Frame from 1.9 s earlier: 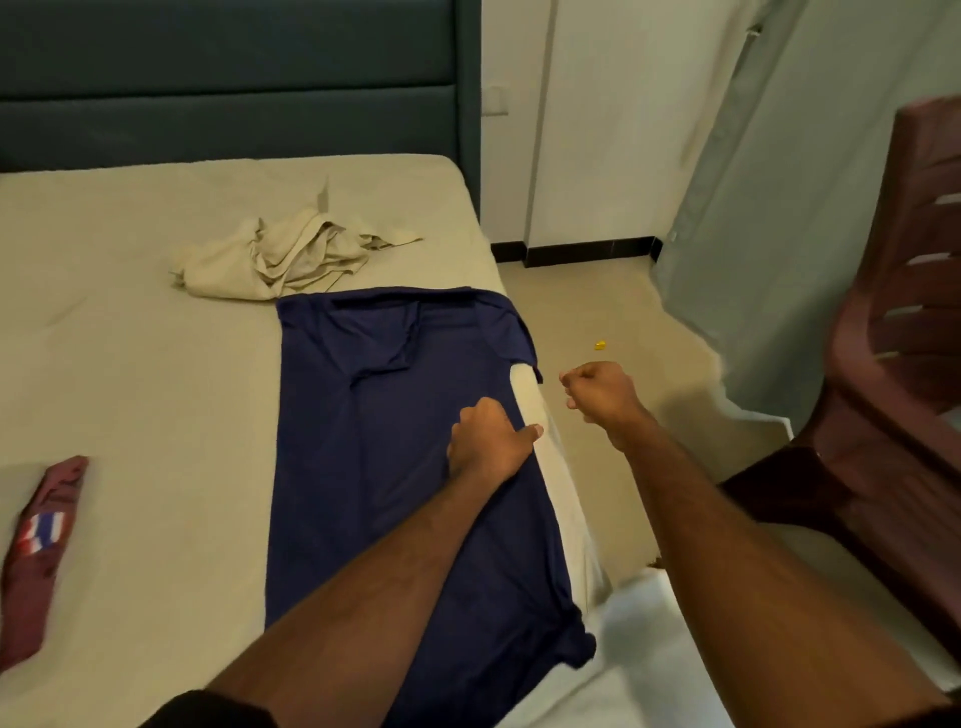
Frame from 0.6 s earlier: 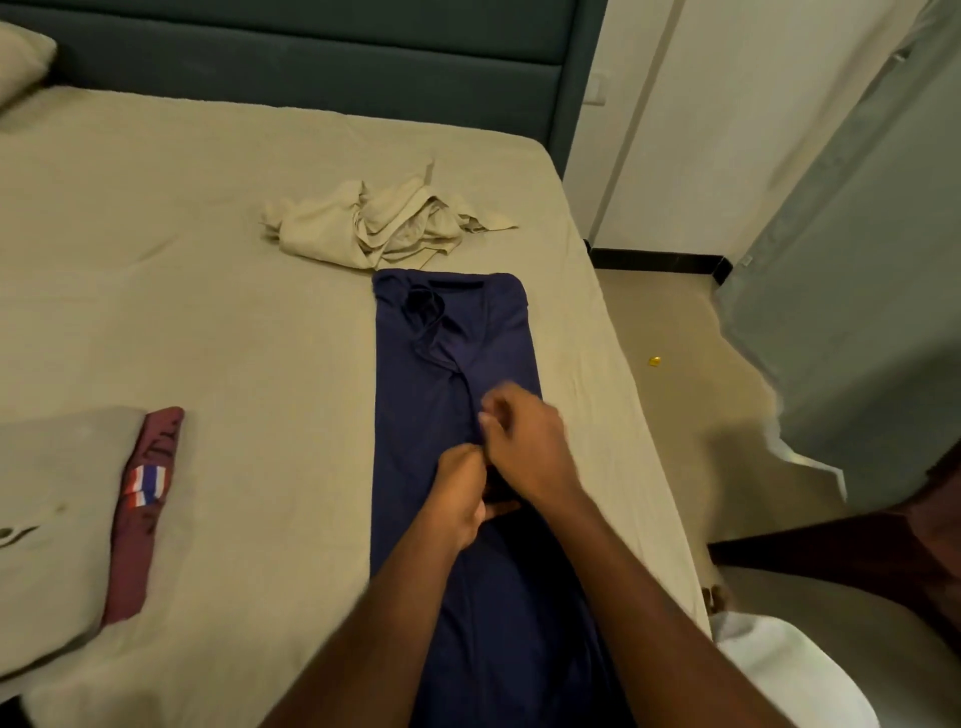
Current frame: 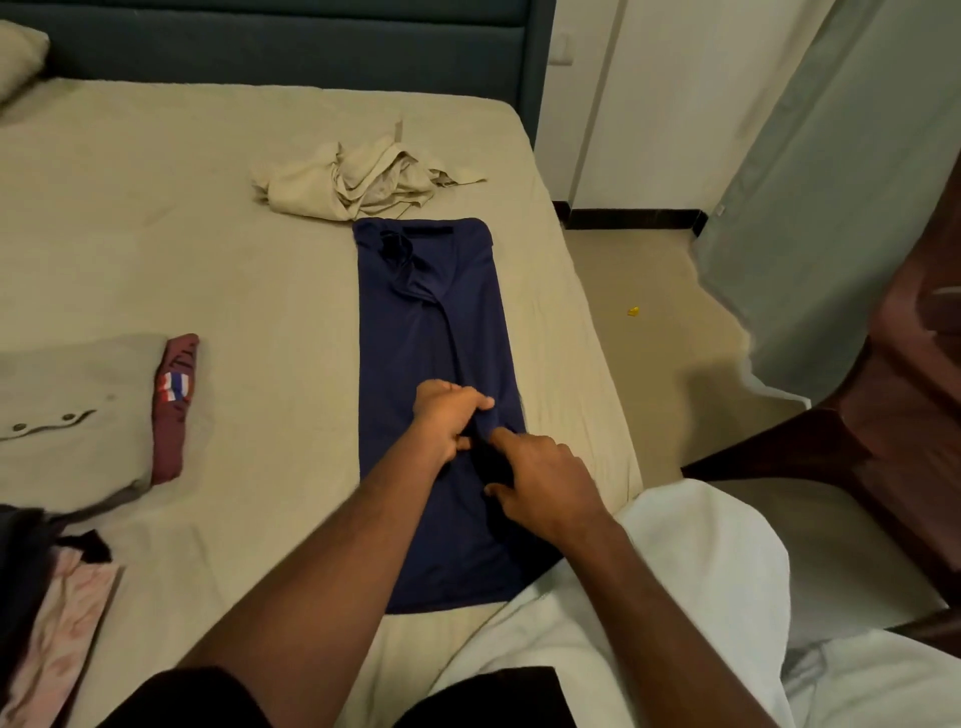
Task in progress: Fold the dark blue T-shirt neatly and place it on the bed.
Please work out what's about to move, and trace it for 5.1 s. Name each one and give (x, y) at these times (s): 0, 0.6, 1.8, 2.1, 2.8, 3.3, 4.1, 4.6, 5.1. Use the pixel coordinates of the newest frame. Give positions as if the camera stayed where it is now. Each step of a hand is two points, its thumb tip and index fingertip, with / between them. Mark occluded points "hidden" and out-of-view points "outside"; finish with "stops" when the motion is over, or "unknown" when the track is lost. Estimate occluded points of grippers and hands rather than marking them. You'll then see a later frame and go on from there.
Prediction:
dark blue T-shirt: (443, 398) (449, 412) (442, 409) (436, 356) (439, 351) (437, 356) (439, 478) (434, 399) (439, 383)
left hand: (493, 403)/(472, 399) (461, 478)/(441, 453) (365, 542)/(389, 544) (366, 435)/(368, 444) (369, 428)/(338, 429) (367, 482)/(369, 473) (301, 591)/(298, 599) (335, 337)/(353, 337) (369, 289)/(366, 290)
right hand: (486, 485)/(492, 448) (490, 518)/(493, 503) (537, 526)/(516, 530) (514, 415)/(534, 440) (526, 421)/(539, 422) (526, 470)/(516, 452) (573, 560)/(563, 572) (516, 327)/(499, 328) (495, 301)/(506, 309)

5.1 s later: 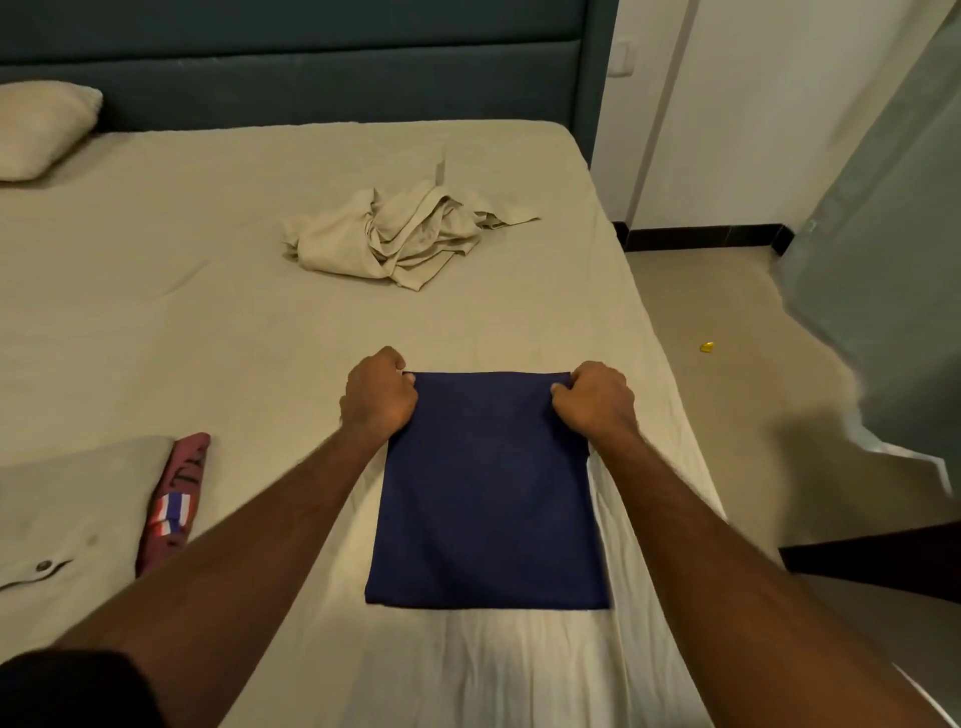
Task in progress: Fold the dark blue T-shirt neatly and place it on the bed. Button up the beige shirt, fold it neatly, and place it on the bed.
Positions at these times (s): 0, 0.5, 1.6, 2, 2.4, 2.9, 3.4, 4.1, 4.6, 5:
dark blue T-shirt: (488, 488) (498, 459) (380, 612) (410, 593) (390, 585) (56, 462) (16, 579) outside stops
beige button-up shirt: (398, 236) (398, 236) (398, 236) (398, 236) (398, 236) (398, 236) (398, 236) (398, 236) (398, 236) (374, 251)
left hand: (404, 370)/(401, 371) (414, 371)/(407, 372) (233, 621)/(199, 678) (259, 639)/(233, 649) (224, 599)/(228, 612) outside outside (330, 295)/(309, 316) (343, 295)/(334, 304) (398, 320)/(366, 321)
right hand: (558, 384)/(571, 392) (568, 356)/(560, 357) (379, 648)/(407, 617) (452, 507)/(492, 535) (456, 506)/(451, 505) (159, 372)/(136, 372) (133, 460)/(153, 463) (425, 297)/(435, 317) (384, 298)/(380, 273) (419, 415)/(406, 428)

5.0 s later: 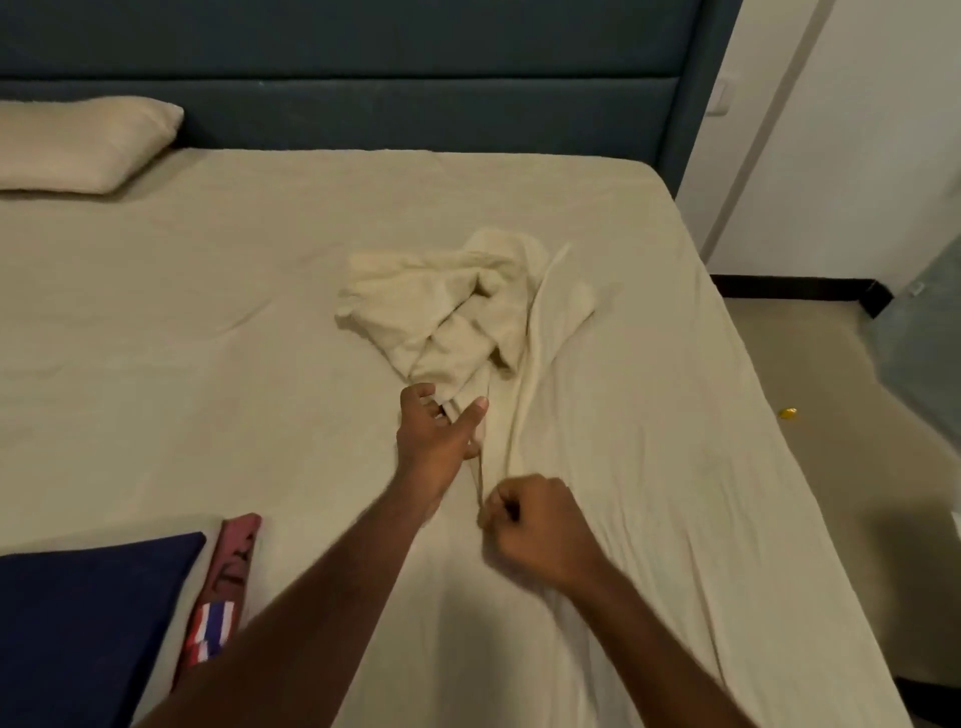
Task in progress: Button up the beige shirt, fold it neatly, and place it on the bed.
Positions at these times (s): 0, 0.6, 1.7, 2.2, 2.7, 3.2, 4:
beige button-up shirt: (466, 318) (532, 597) outside outside outside outside hidden
left hand: (486, 402)/(443, 391) outside (510, 654)/(479, 545) (490, 548)/(476, 552) (434, 583)/(448, 583) (459, 721)/(470, 624) unknown
right hand: (503, 520)/(486, 535) outside/(706, 662) outside outside outside outside unknown

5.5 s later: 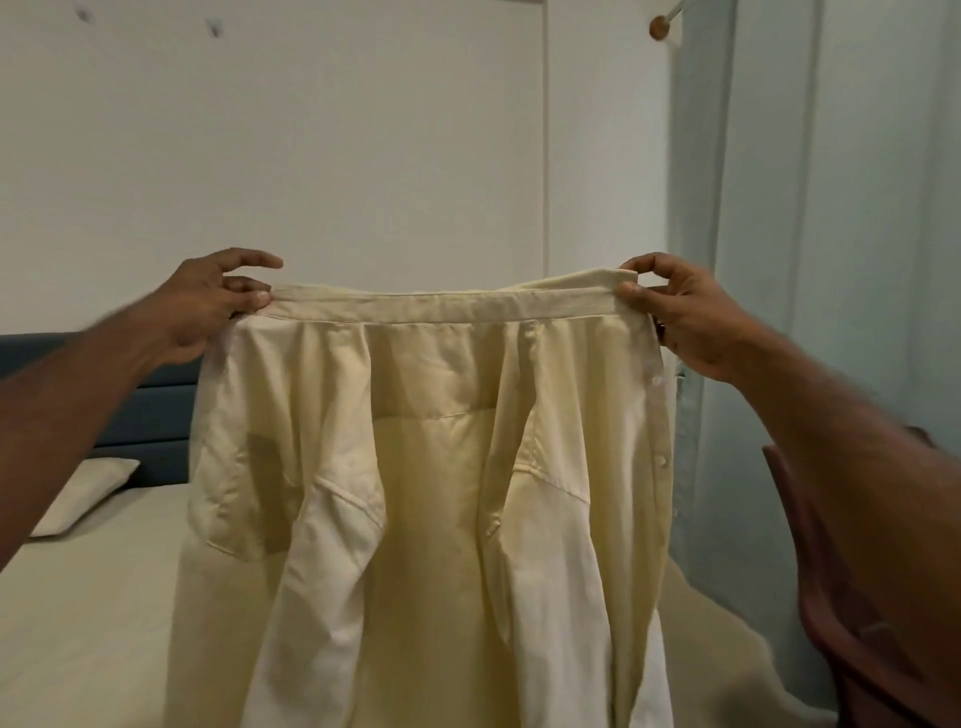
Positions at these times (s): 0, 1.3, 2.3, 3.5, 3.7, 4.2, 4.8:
beige button-up shirt: (435, 495) (485, 536) (534, 535) (536, 528) (533, 534) (509, 431) (512, 444)
left hand: (267, 300)/(284, 268) (348, 317)/(352, 319) (451, 301)/(434, 320) (388, 346)/(396, 333) (382, 386)/(396, 367) (314, 249)/(324, 216) (278, 191)/(287, 215)
right hand: (618, 283)/(617, 277) (614, 330)/(607, 326) (532, 333)/(529, 331) (678, 350)/(662, 338) (671, 382)/(656, 354) (651, 200)/(646, 200) (690, 176)/(671, 209)

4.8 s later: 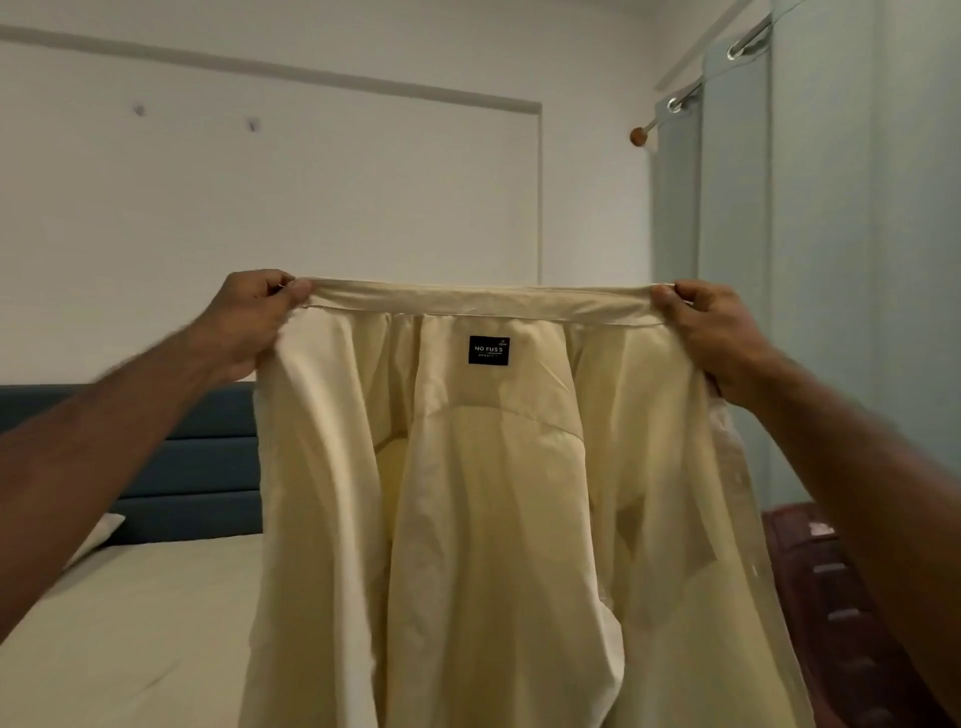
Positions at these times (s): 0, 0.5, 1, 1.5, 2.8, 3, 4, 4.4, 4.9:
beige button-up shirt: (503, 510) (472, 599) outside outside outside outside outside outside outside
left hand: (313, 285)/(318, 304) (335, 384)/(336, 393) outside outside outside outside outside outside outside
right hand: (652, 286)/(639, 310) (606, 381)/(603, 405) outside outside outside outside outside outside outside

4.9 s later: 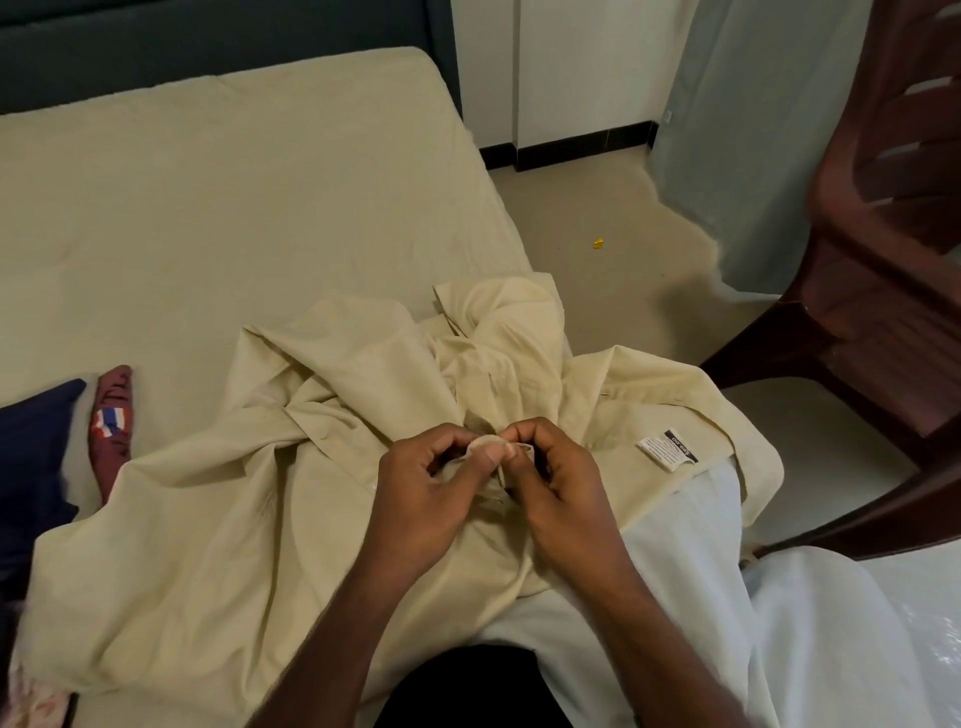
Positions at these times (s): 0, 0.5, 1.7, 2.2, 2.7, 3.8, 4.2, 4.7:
beige button-up shirt: (390, 473) (389, 475) (451, 434) (417, 414) (387, 457) (391, 453) stops
left hand: (494, 443)/(501, 448) (470, 416)/(475, 405) (354, 296)/(351, 302) (392, 296)/(388, 282) (459, 416)/(451, 397) (457, 404)/(461, 389) (464, 400)/(472, 393) (455, 404)/(468, 399)
right hand: (504, 444)/(493, 449) (481, 460)/(502, 441) (550, 269)/(542, 274) (462, 283)/(458, 290) (479, 408)/(475, 409) (478, 401)/(478, 407) (480, 400)/(478, 394) (477, 409)/(471, 398)

